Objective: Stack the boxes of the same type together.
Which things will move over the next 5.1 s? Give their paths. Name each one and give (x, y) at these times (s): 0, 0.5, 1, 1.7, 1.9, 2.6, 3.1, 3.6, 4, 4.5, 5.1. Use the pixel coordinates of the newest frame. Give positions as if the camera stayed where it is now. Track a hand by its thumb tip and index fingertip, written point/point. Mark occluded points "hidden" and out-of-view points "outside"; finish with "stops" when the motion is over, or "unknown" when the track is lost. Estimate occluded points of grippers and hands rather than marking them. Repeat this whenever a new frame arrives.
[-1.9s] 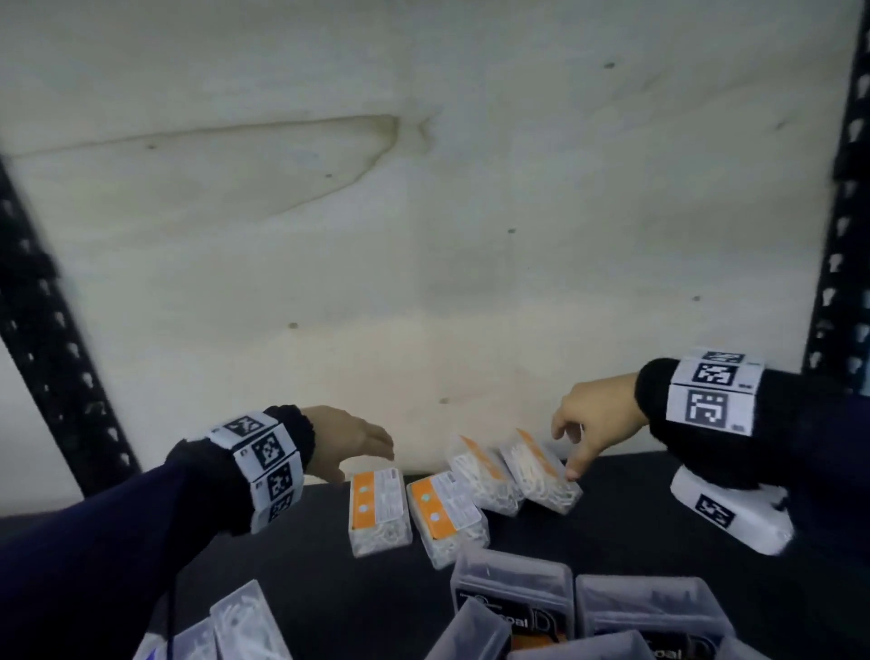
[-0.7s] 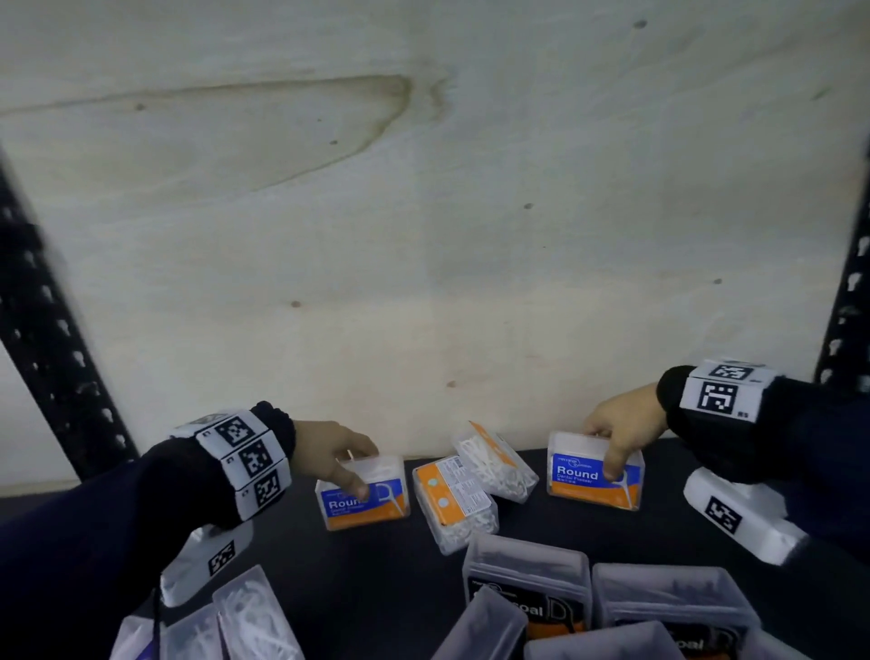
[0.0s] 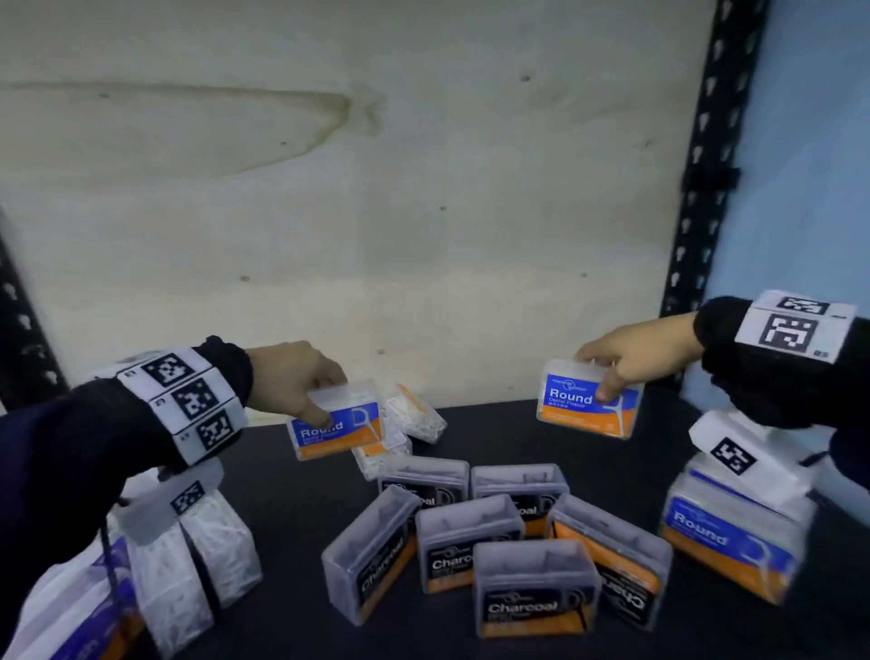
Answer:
blue Round floss box: (334, 420) (453, 408) (645, 444) (623, 474) stops
blue Round floss box: (589, 399) (745, 404) (818, 468) (806, 478) (806, 478) (806, 478) (806, 478) (806, 478) (806, 478) (806, 478) hidden
blue Round floss box: (382, 453) (382, 453) (382, 453) (382, 453) (382, 453) (381, 445) (355, 439) (349, 430) (454, 403) (632, 417) (650, 430)
blue Round floss box: (415, 414) (415, 414) (415, 414) (415, 414) (415, 414) (422, 419) (426, 414) (468, 412) (613, 389) (721, 423) hidden
left hand: (340, 424)/(343, 392) (446, 412)/(458, 376) (632, 437)/(650, 410) (474, 393)/(488, 386) (380, 400)/(395, 391) (349, 445)/(397, 418) (362, 435)/(367, 424) (347, 431)/(350, 414) (451, 400)/(455, 376) (621, 412)/(629, 385) (544, 410)/(555, 403)
right hand: (589, 394)/(575, 366) (732, 401)/(718, 373) (784, 452)/(774, 439) (594, 367)/(619, 360) (495, 364)/(521, 351) (422, 415)/(435, 414) (419, 400)/(445, 398) (470, 402)/(473, 391) (622, 382)/(604, 362) (748, 433)/(756, 430) (629, 415)/(617, 405)

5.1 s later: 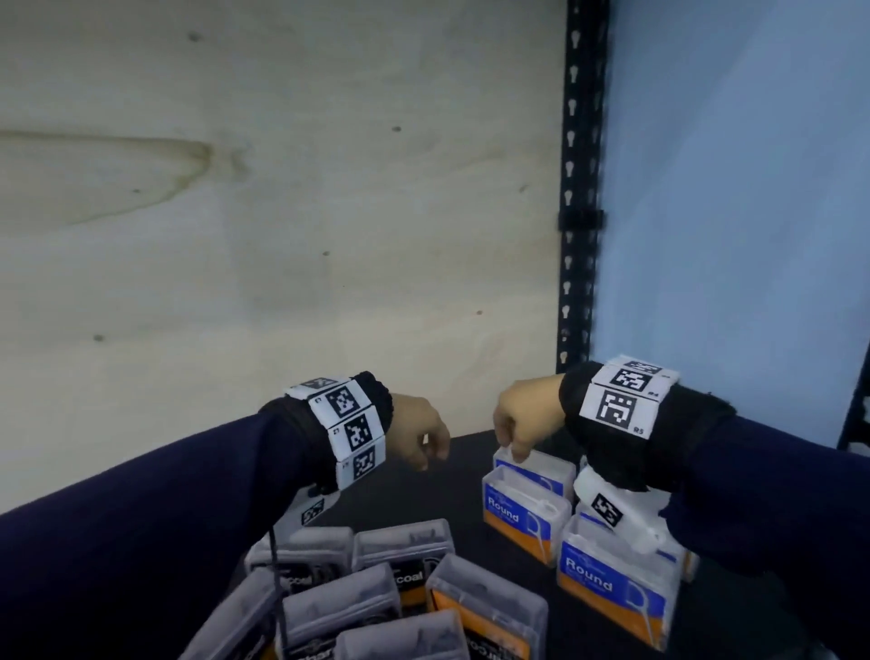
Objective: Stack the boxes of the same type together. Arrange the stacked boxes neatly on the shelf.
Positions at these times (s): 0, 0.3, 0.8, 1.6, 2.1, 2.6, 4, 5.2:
black Charcoal floss box: (302, 557) (302, 557) (277, 556) (245, 538) (227, 548) stops
black Charcoal floss box: (402, 555) (402, 555) (394, 537) (340, 515) (306, 527) stops
black Charcoal floss box: (234, 619) (234, 619) (234, 619) (234, 619) (234, 619) (224, 659) (234, 640) (271, 566)
black Charcoal floss box: (487, 608) (487, 608) (487, 608) (487, 608) (487, 608) (498, 617) (483, 605) (351, 541)
left hand: (434, 459)/(450, 448) (305, 507)/(318, 486) (283, 553)/(306, 516) (269, 532)/(288, 493) (256, 513)/(270, 501) (248, 637)/(204, 628) (239, 630)/(237, 584) (259, 574)/(278, 489)
right hand: (514, 457)/(508, 445) (410, 525)/(407, 496) (394, 535)/(400, 511) (353, 507)/(345, 482) (391, 527)/(384, 503) (448, 611)/(450, 547) (476, 599)/(462, 551) (354, 539)/(335, 472)

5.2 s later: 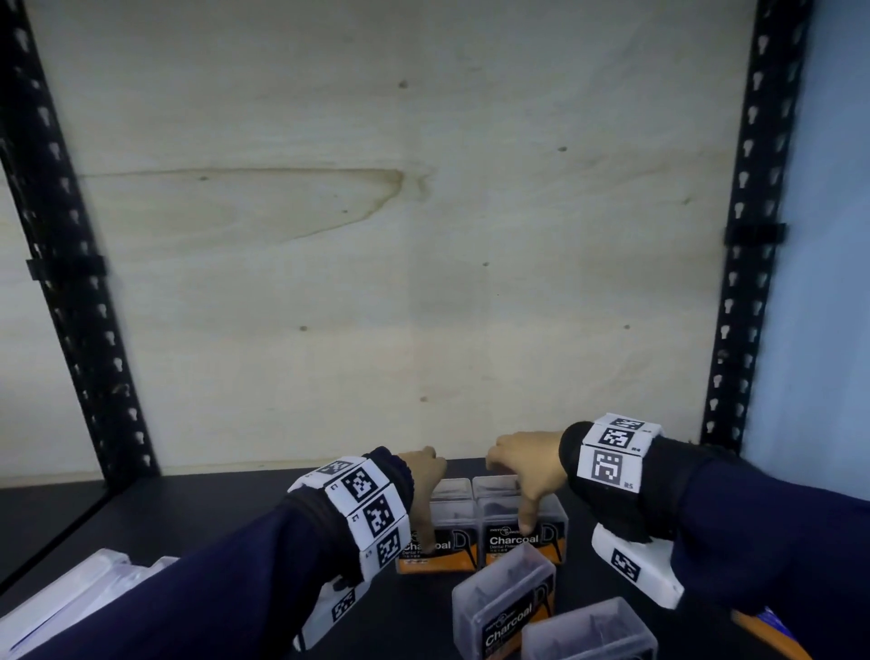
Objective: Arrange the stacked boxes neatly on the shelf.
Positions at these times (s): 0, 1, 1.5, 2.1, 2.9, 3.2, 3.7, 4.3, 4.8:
black Charcoal floss box: (438, 539) (438, 542) (435, 538) (448, 507) stops
black Charcoal floss box: (523, 528) (524, 531) (519, 532) (507, 521) stops
black Charcoal floss box: (504, 601) (504, 601) (504, 601) (501, 605) (440, 575) (436, 574) (437, 574) (452, 567) (453, 565)
black Charcoal floss box: (589, 634) (589, 634) (589, 634) outside (536, 552) (528, 556) stops
left hand: (432, 543)/(439, 472) (431, 538)/(446, 489) (417, 527)/(439, 494) (516, 561)/(482, 540) (441, 561)/(452, 520) (442, 565)/(452, 511) (432, 560)/(453, 513) (439, 598)/(443, 469) (441, 598)/(444, 472)
right hand: (517, 529)/(489, 465) (548, 507)/(538, 492) (545, 508)/(541, 504) (557, 602)/(546, 575) (551, 559)/(534, 517) (541, 559)/(520, 516) (536, 548)/(523, 516) (539, 586)/(501, 463) (529, 580)/(500, 464)

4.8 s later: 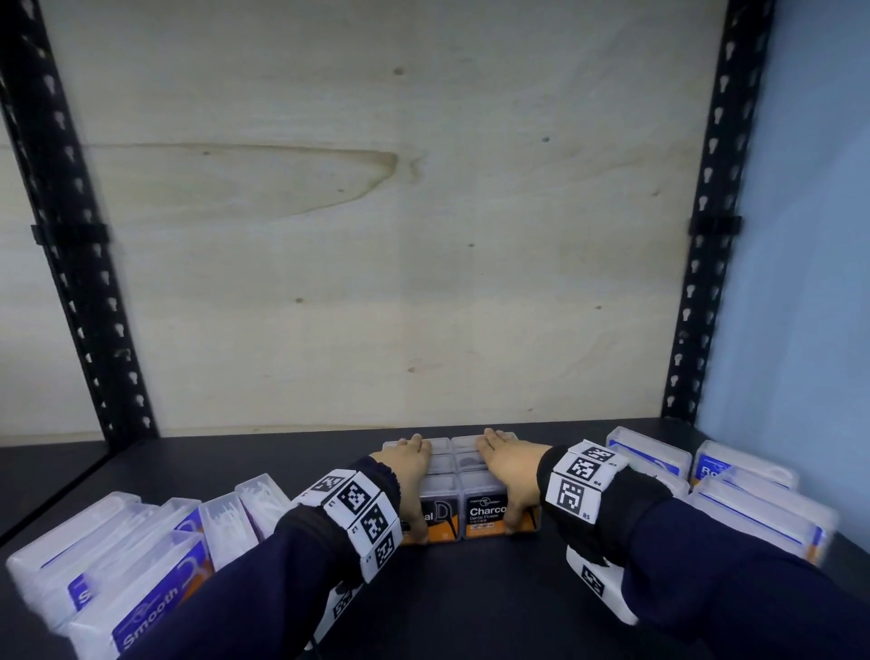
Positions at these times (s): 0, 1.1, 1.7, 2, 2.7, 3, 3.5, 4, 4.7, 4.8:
purple Smooth floss box: (68, 539) (68, 539) (68, 539) (68, 539) (68, 539) (68, 539) (74, 535) (64, 535) (154, 481) (154, 479)
purple Smooth floss box: (264, 502) (264, 502) (264, 502) (264, 502) (264, 502) (264, 502) (252, 518) (249, 484) (207, 458) (209, 458)
left hand: (423, 536)/(428, 432) (382, 633)/(396, 572) (379, 639)/(386, 568) (380, 622)/(384, 569) outside/(366, 616) (160, 551)/(202, 531) (72, 540)/(88, 504) (53, 538)/(65, 521) (149, 481)/(182, 465) (152, 479)/(186, 462)
right hand: (500, 522)/(478, 426) (431, 632)/(419, 559) (402, 619)/(408, 561) (403, 618)/(406, 561) outside/(367, 611) (266, 606)/(262, 556) (260, 518)/(308, 495) (294, 478)/(303, 469) (275, 461)/(281, 453) (274, 465)/(278, 452)

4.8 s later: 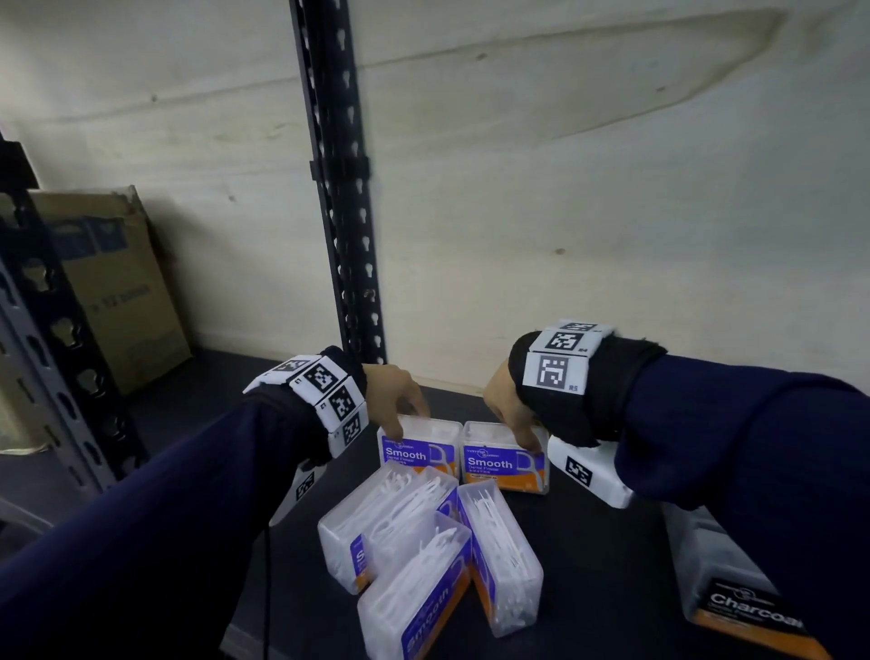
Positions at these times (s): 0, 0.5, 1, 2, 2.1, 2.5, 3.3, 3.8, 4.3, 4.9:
purple Smooth floss box: (420, 448) (421, 446) (421, 446) (421, 446) (421, 446) (427, 427) (436, 426) stops
purple Smooth floss box: (506, 457) (487, 475) (487, 475) (487, 475) (487, 475) (487, 436) (504, 433) stops
purple Smooth floss box: (362, 523) (362, 523) (349, 525) (406, 463) (408, 462) (412, 463) (414, 460) (417, 462) (425, 461) (425, 461)
purple Smooth floss box: (500, 555) (500, 555) (521, 543) (504, 489) (503, 488) (501, 482) (503, 484) (507, 485) (493, 459) (493, 459)
purple Smooth floss box: (409, 514) (409, 514) (409, 514) (409, 514) (409, 514) (409, 514) (409, 514) (409, 514) (409, 514) (416, 536)
purple Smooth floss box: (416, 592) (416, 592) (416, 592) (416, 592) (416, 592) (416, 592) (416, 592) (416, 592) (419, 599) (482, 609)
left hand: (400, 432)/(425, 419) (407, 443)/(413, 417) (338, 525)/(342, 507) (385, 461)/(410, 437) (389, 464)/(414, 420) (389, 467)/(419, 414) (404, 457)/(433, 424) (413, 451)/(436, 427) (403, 465)/(421, 451) (425, 553)/(405, 513)
right hand: (525, 452)/(523, 434) (488, 470)/(518, 454) (519, 532)/(533, 509) (512, 483)/(527, 460) (512, 488)/(526, 454) (516, 489)/(508, 456) (516, 469)/(506, 434) (527, 471)/(512, 444) (457, 548)/(426, 513) (512, 591)/(482, 545)

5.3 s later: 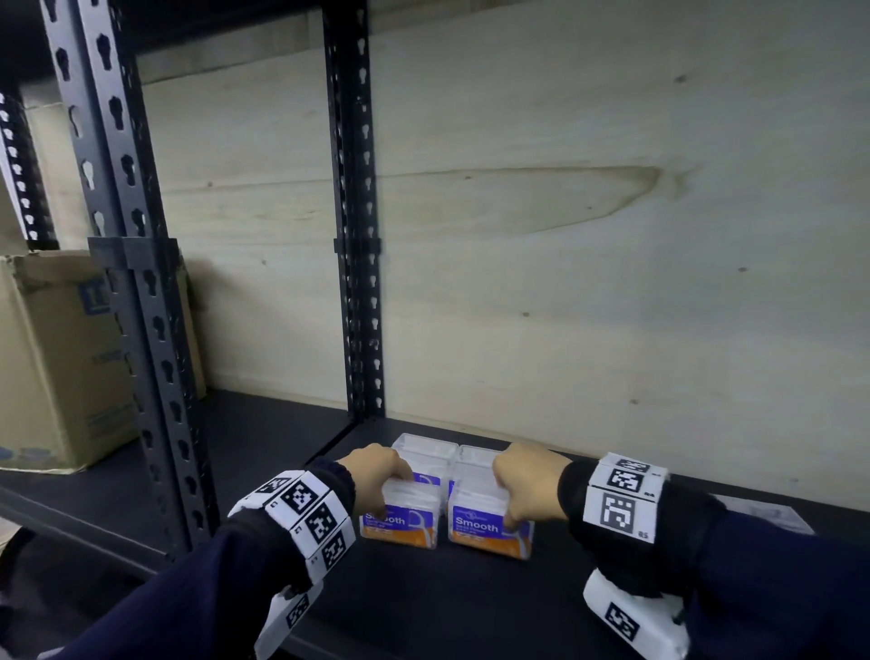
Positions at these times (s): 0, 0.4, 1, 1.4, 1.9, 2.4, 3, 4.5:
purple Smooth floss box: (491, 520) (478, 521) (475, 521) (475, 521) (475, 511) stops
left hand: (384, 507)/(412, 475) (386, 483)/(411, 462) (395, 503)/(424, 444) (397, 512)/(428, 445) (551, 616)/(573, 561) outside outside outside
right hand: (508, 529)/(523, 501) (492, 520)/(495, 492) (493, 515)/(485, 473) (497, 518)/(496, 495) outside/(699, 607) outside outside outside

